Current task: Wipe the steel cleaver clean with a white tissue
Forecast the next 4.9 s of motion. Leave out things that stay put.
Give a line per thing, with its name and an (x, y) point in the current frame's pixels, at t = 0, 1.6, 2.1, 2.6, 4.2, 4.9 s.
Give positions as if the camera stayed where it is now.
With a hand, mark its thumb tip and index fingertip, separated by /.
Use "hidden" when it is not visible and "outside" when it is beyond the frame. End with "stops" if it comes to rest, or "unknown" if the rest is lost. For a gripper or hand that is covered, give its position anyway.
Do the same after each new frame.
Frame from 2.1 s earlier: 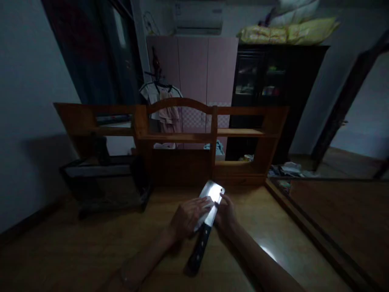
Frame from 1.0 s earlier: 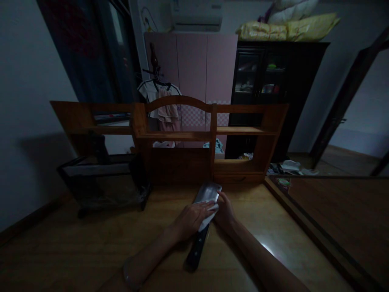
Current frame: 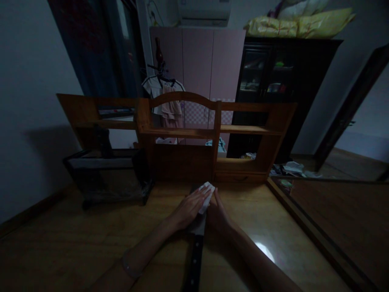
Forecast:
steel cleaver with black handle: (198, 225) (208, 219) (211, 217) stops
white tissue: (206, 195) (197, 186) (212, 213) (213, 208) (209, 213) (215, 210)
left hand: (204, 200)/(214, 191) (197, 192)/(204, 181) (212, 217)/(224, 211) (212, 212)/(223, 209) (209, 211)/(221, 211) (212, 218)/(224, 210)
right hand: (214, 187)/(199, 191) (217, 186)/(207, 186) (224, 187)/(212, 193) (224, 187)/(214, 195) (224, 189)/(212, 190) (224, 190)/(215, 191)

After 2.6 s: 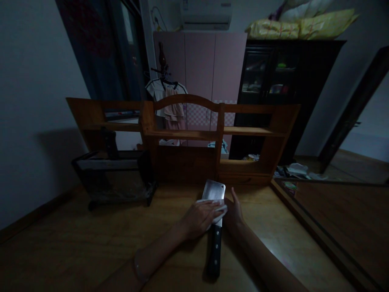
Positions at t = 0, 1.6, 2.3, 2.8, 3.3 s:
left hand: (217, 214)/(227, 211) (214, 213)/(225, 213) (216, 220)/(228, 212) (216, 215)/(227, 206) (212, 214)/(221, 205)

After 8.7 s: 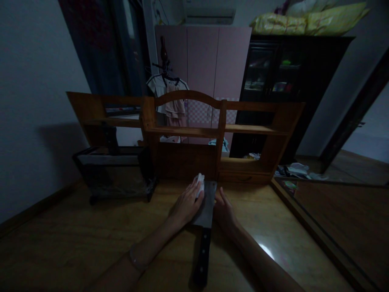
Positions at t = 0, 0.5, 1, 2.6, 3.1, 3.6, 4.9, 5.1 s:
white tissue: (199, 185) (212, 192) (201, 184) (211, 195) (204, 186) (208, 189) (208, 191) (213, 198)
left hand: (203, 193)/(203, 181) (212, 200)/(220, 189) (200, 191)/(204, 181) (207, 200)/(217, 192) (200, 193)/(208, 184) (204, 195)/(212, 187) (205, 197)/(213, 189) (208, 201)/(219, 196)

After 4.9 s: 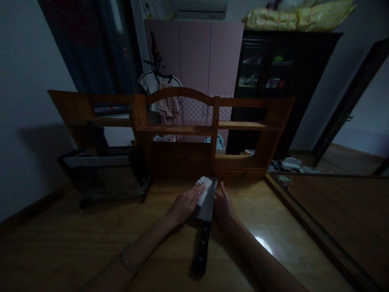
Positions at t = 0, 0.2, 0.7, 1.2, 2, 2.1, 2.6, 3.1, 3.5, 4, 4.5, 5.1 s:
white tissue: (203, 189) (207, 195) (208, 199) (207, 199) (201, 191) (202, 192) (200, 190) (210, 200) (200, 188) (208, 198) (212, 203) (200, 191)
left hand: (200, 194)/(208, 187) (203, 199)/(213, 194) (204, 199)/(214, 198) (202, 199)/(212, 196) (197, 192)/(205, 188) (198, 193)/(206, 189) (196, 191)/(204, 188) (205, 203)/(216, 198) (197, 192)/(204, 186) (204, 202)/(215, 197) (205, 208)/(217, 203) (196, 193)/(204, 187)
right hand: (218, 182)/(205, 184) (219, 182)/(206, 186) (221, 181)/(207, 187) (221, 183)/(207, 186) (220, 183)/(206, 184) (220, 183)/(206, 184) (220, 183)/(206, 183) (222, 183)/(208, 185) (223, 182)/(209, 183) (226, 182)/(213, 184) unknown

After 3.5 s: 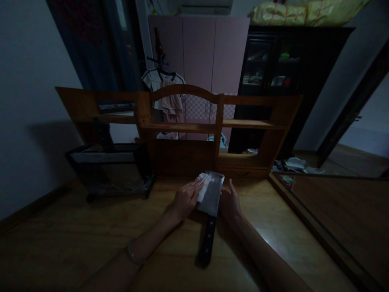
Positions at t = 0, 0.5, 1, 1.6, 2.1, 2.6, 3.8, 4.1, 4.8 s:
white tissue: (203, 186) (211, 196) (215, 201) (203, 189) (208, 197) (202, 187) (215, 198) (209, 193) (211, 195)
left hand: (200, 190)/(208, 184) (207, 200)/(218, 195) (208, 205)/(220, 201) (199, 191)/(207, 185) (205, 197)/(215, 193) (198, 188)/(206, 183) (208, 202)/(221, 198) (204, 196)/(215, 191) (204, 198)/(216, 194)

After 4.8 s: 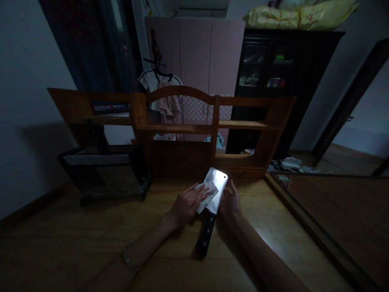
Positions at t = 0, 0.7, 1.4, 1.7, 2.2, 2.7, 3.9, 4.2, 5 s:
white tissue: (207, 195) (207, 196) (212, 203) (203, 192) (207, 197) (214, 207) (208, 203) (210, 206) (203, 200)
left hand: (201, 199)/(213, 195) (201, 198)/(212, 194) (207, 206)/(218, 203) (199, 196)/(209, 190) (202, 200)/(213, 196) (209, 212)/(222, 211) (203, 207)/(213, 208) (204, 210)/(214, 210) (197, 202)/(207, 207)

